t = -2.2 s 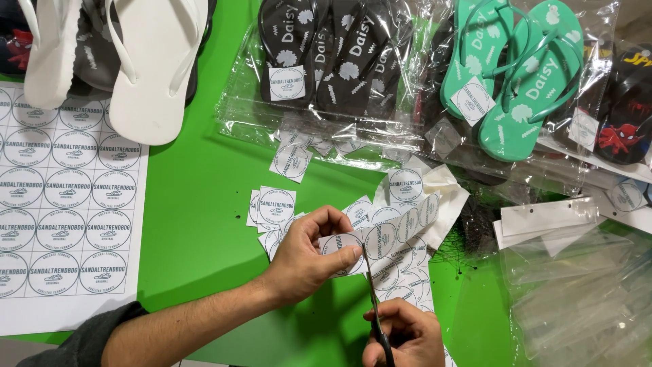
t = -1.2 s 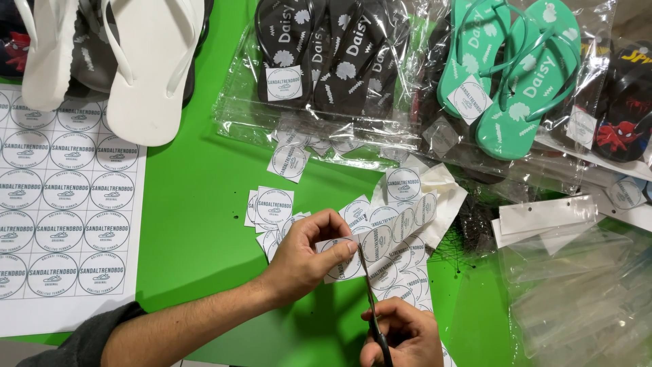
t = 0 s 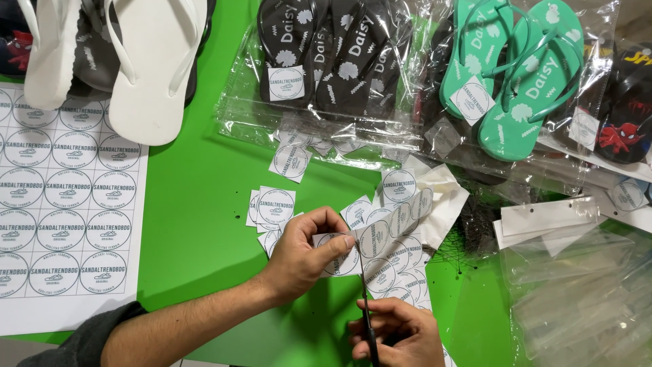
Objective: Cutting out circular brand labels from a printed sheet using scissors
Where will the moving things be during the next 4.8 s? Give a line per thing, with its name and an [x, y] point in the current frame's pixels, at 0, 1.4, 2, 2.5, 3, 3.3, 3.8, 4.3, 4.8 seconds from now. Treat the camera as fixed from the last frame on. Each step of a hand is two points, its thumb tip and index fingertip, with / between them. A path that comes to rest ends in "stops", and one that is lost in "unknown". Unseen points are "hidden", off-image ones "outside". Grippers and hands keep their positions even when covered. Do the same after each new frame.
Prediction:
left hand: [354, 239]/[344, 244] [359, 242]/[350, 249] [357, 240]/[349, 247] [357, 242]/[348, 249] [358, 246]/[351, 251] stops
right hand: [347, 350]/[360, 306] [357, 347]/[372, 314] [357, 342]/[372, 313] [357, 346]/[369, 311] [358, 347]/[365, 314] [359, 351]/[364, 316] [353, 348]/[362, 315] stops

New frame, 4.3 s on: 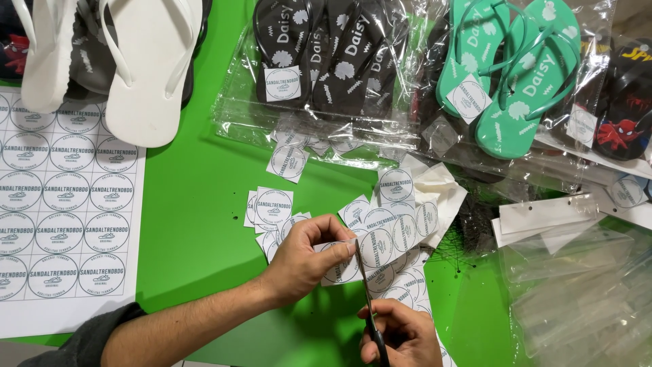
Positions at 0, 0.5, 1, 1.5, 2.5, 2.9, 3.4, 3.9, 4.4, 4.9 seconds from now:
black-handled scissors: [370, 310] [370, 310] [370, 310] [369, 309] [385, 310] [387, 312] [384, 312] [384, 312] [381, 311] [371, 313]
strip of printed round labels: [377, 246] [377, 247] [378, 251] [409, 241] [398, 239] [398, 239] [398, 239] [401, 247] [396, 244] [379, 222]
single square-cut brand label: hidden hidden hidden [336, 265] [323, 273] stops
left hand: [356, 246]/[346, 251] [356, 247]/[346, 253] [353, 250]/[345, 254] [351, 248]/[342, 250] [348, 246]/[346, 238] [362, 265]/[345, 217] [366, 276]/[344, 224] [356, 263]/[352, 242] [348, 241]/[344, 243] [346, 234]/[338, 214]
right hand: [350, 345]/[361, 315] [351, 347]/[361, 317] [355, 343]/[360, 316] [354, 335]/[359, 315] [365, 346]/[373, 313] [364, 348]/[373, 313] [363, 347]/[371, 315] [363, 348]/[370, 315] [365, 350]/[368, 316] [350, 352]/[362, 318]

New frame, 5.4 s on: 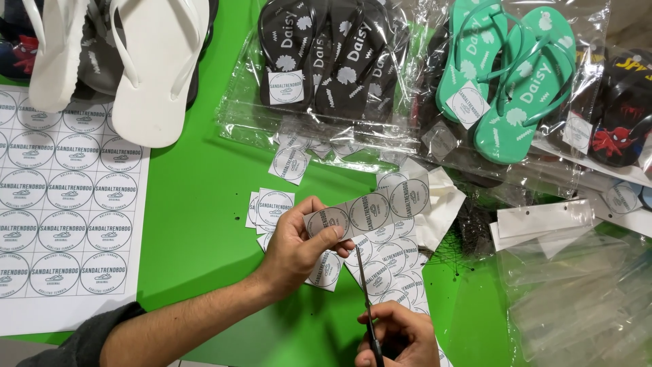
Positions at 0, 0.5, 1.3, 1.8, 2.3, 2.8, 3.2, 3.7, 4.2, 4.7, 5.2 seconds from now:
strip of printed round labels: [369, 212] [379, 226] [381, 232] [381, 229] [380, 227] [376, 225] [373, 227] [378, 232] stops
left hand: [342, 228]/[331, 226] [349, 239]/[332, 240] [354, 247]/[334, 240] [354, 245]/[333, 237] [354, 245]/[332, 237] [353, 245]/[336, 235] [352, 242]/[337, 234] [354, 247]/[339, 238] [355, 249]/[339, 238] stops
right hand: [351, 357]/[361, 320] [358, 350]/[361, 319] stops

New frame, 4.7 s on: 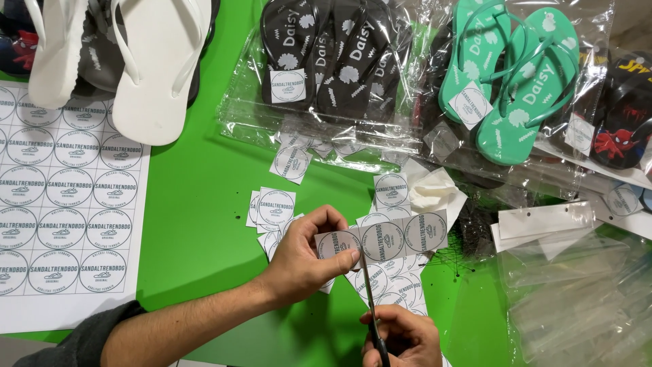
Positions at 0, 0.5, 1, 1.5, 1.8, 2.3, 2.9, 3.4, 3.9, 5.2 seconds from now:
strip of printed round labels: [382, 241] [380, 238] [377, 237] [380, 244] [380, 248] [373, 244] [378, 251] [377, 249] [370, 245] [398, 258]
left hand: [357, 254]/[343, 241] [357, 254]/[343, 241] [354, 247]/[341, 239] [356, 252]/[345, 240] [358, 257]/[349, 244] [355, 245]/[347, 247] [360, 253]/[350, 256] [358, 250]/[348, 253] [357, 251]/[348, 253] [352, 257]/[342, 258]

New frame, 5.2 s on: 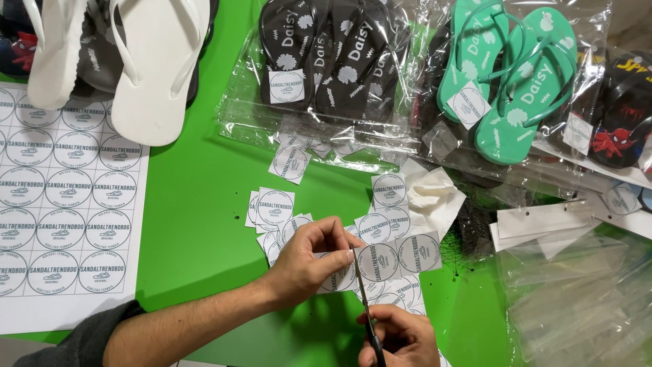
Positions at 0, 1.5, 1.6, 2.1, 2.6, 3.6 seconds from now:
strip of printed round labels: [397, 258] [364, 231] [366, 235] [364, 239] stops
single square-cut brand label: [336, 271] [321, 276] stops
left hand: [351, 257]/[341, 258] [343, 237]/[326, 211] [343, 238]/[330, 212] [352, 250]/[342, 244] [356, 254]/[348, 242] [354, 251]/[346, 240]

